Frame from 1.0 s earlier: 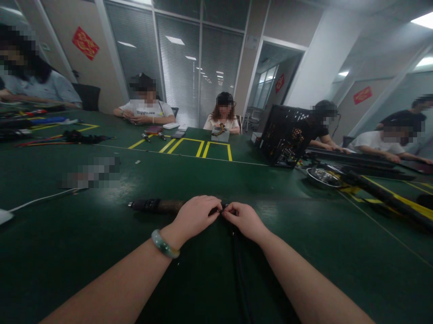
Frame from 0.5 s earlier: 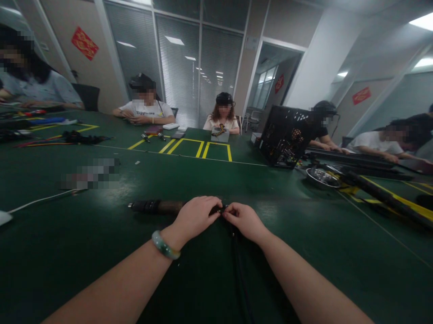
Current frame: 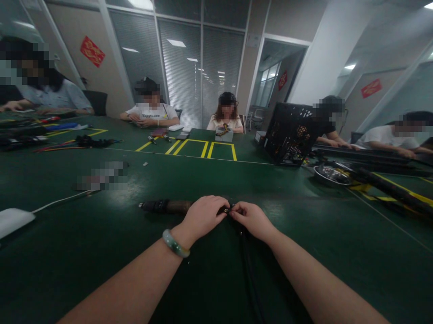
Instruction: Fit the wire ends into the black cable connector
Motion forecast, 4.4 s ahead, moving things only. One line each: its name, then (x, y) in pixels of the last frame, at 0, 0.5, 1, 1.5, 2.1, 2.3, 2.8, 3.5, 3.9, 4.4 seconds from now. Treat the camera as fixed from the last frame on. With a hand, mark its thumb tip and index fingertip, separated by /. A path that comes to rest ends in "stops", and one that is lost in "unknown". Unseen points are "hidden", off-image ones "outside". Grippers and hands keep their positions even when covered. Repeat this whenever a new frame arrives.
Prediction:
black cable with wire ends: (248, 261) (248, 269) (251, 275) (249, 269) (247, 263) (248, 265) (247, 262) stops

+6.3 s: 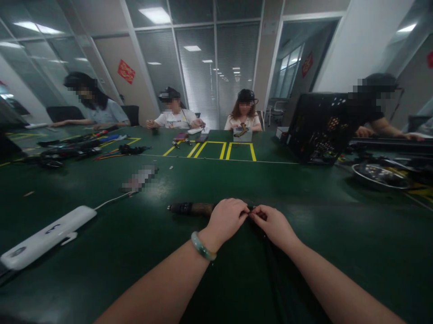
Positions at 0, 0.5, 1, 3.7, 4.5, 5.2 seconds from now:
black cable with wire ends: (272, 265) (268, 252) (264, 240) hidden hidden hidden

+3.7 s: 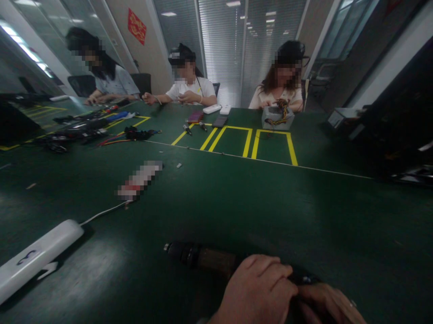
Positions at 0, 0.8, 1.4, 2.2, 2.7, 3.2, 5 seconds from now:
black cylindrical connector body: (231, 265) (231, 264) (232, 263) (228, 272) (223, 277) (224, 276) hidden
left hand: (293, 294)/(295, 290) (293, 293)/(296, 290) (295, 292)/(295, 288) (297, 312)/(304, 308) (298, 318)/(303, 311) (299, 316)/(303, 309) unknown

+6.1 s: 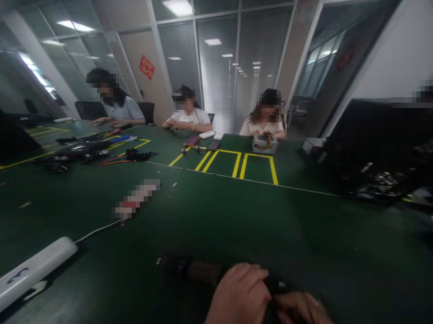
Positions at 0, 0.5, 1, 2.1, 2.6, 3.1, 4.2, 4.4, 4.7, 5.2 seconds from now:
black cylindrical connector body: (218, 274) (212, 290) (208, 291) (212, 280) stops
left hand: (271, 300)/(270, 297) (267, 317)/(274, 315) (266, 312)/(270, 303) (269, 299)/(270, 290) (272, 305)/(272, 297) (271, 304)/(272, 301) (268, 306)/(271, 300) (272, 311)/(272, 303) (270, 307)/(272, 300) (269, 307)/(277, 304)

